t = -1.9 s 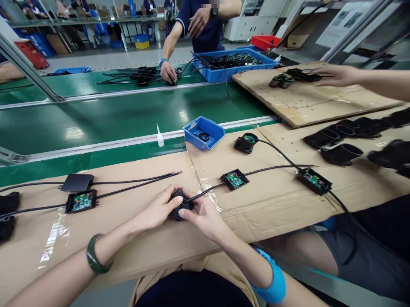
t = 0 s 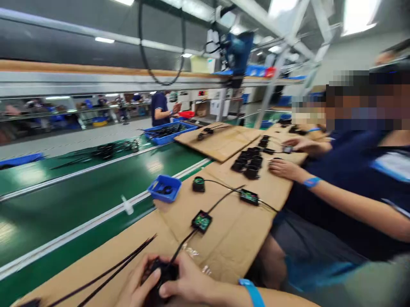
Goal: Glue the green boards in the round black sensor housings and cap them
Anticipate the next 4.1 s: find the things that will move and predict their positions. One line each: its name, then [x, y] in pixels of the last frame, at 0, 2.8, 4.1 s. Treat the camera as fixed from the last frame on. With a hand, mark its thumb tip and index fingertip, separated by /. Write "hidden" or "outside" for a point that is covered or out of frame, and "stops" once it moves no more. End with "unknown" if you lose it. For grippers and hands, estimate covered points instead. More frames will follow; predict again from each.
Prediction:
right hand: [155, 300]/[151, 268] [148, 301]/[156, 271] [161, 285]/[162, 265]

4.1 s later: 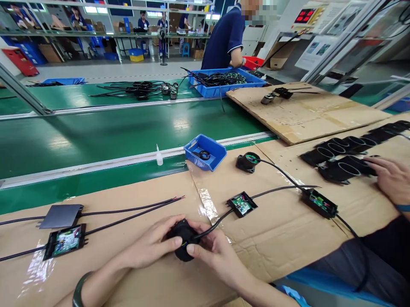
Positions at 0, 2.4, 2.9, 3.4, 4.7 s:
round black sensor housing with cable and driver box: [248, 161] [248, 161] [248, 159] [197, 238] [174, 253]
right hand: [188, 247]/[186, 222] [157, 233]/[149, 227] [243, 161]/[248, 153] [202, 252]/[189, 225] [161, 162]/[160, 160]

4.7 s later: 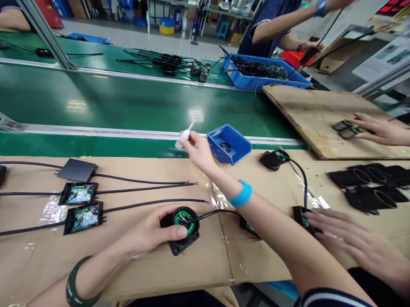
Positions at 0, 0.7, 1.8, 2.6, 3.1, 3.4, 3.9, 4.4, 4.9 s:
round black sensor housing with cable and driver box: [184, 229] [198, 252] [199, 243] [198, 244] [198, 245] stops
white glue bottle: [184, 137] [261, 228] [269, 261] [246, 264] [244, 270] [245, 273] [246, 278] [250, 281] [255, 285]
left hand: [190, 228]/[192, 216] [205, 253]/[204, 229] [201, 255]/[204, 229] [197, 252]/[205, 230] [194, 253]/[205, 230] stops
right hand: [181, 140]/[180, 138] [259, 232]/[247, 210] [266, 260]/[258, 248] [233, 263]/[234, 252] [232, 267]/[232, 258] [231, 268]/[233, 257] [233, 270]/[234, 261] [234, 271]/[237, 261] [238, 273]/[242, 264]

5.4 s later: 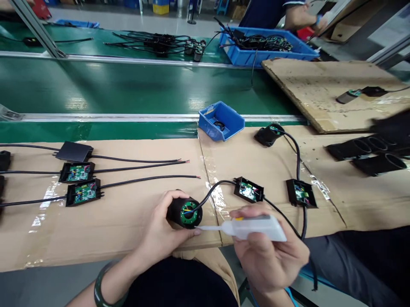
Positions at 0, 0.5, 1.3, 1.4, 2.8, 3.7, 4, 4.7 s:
round black sensor housing with cable and driver box: [185, 212] [194, 217] [192, 217] [192, 218] [180, 197] [184, 194] [182, 190] [186, 193]
white glue bottle: [252, 229] [233, 227] [225, 226] [225, 225] [170, 121] [172, 116] stops
round black cap with hole: [219, 125] [219, 125] [219, 125] [219, 125] [219, 125] [219, 125] [221, 123] [155, 179]
left hand: [199, 228]/[189, 199] [209, 242]/[196, 208] [207, 242]/[196, 210] [208, 242]/[196, 209] [182, 208]/[186, 184] [187, 200]/[188, 177] [218, 122]/[219, 123] [151, 180]/[163, 177]
right hand: [250, 228]/[242, 213] [221, 229]/[223, 213] [215, 225]/[214, 213] [213, 221]/[214, 211] [167, 122]/[169, 118] [200, 189]/[203, 193] [191, 192]/[195, 190] [203, 189]/[202, 192]

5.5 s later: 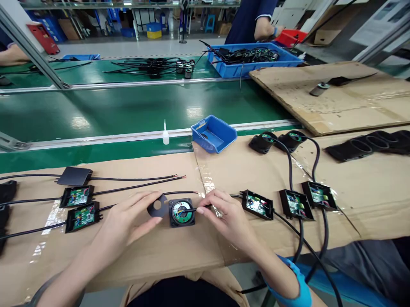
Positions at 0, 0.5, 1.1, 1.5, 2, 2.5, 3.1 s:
round black sensor housing with cable and driver box: [182, 212] [185, 212] [183, 212] [183, 215] [189, 228] [190, 229] [188, 227]
round black cap with hole: [158, 206] [182, 210] [181, 211] [180, 217] [187, 229] [187, 229] [187, 223]
left hand: [158, 215]/[163, 196] [183, 220]/[191, 214] [183, 229]/[189, 216] [182, 217]/[187, 201] [194, 221]/[194, 202] [197, 220]/[197, 206] [192, 216]/[194, 205]
right hand: [199, 206]/[200, 210] [199, 205]/[201, 210] [202, 219]/[195, 215] [191, 220]/[186, 200] [197, 231]/[188, 205] [194, 230]/[185, 215] [188, 227]/[181, 211]

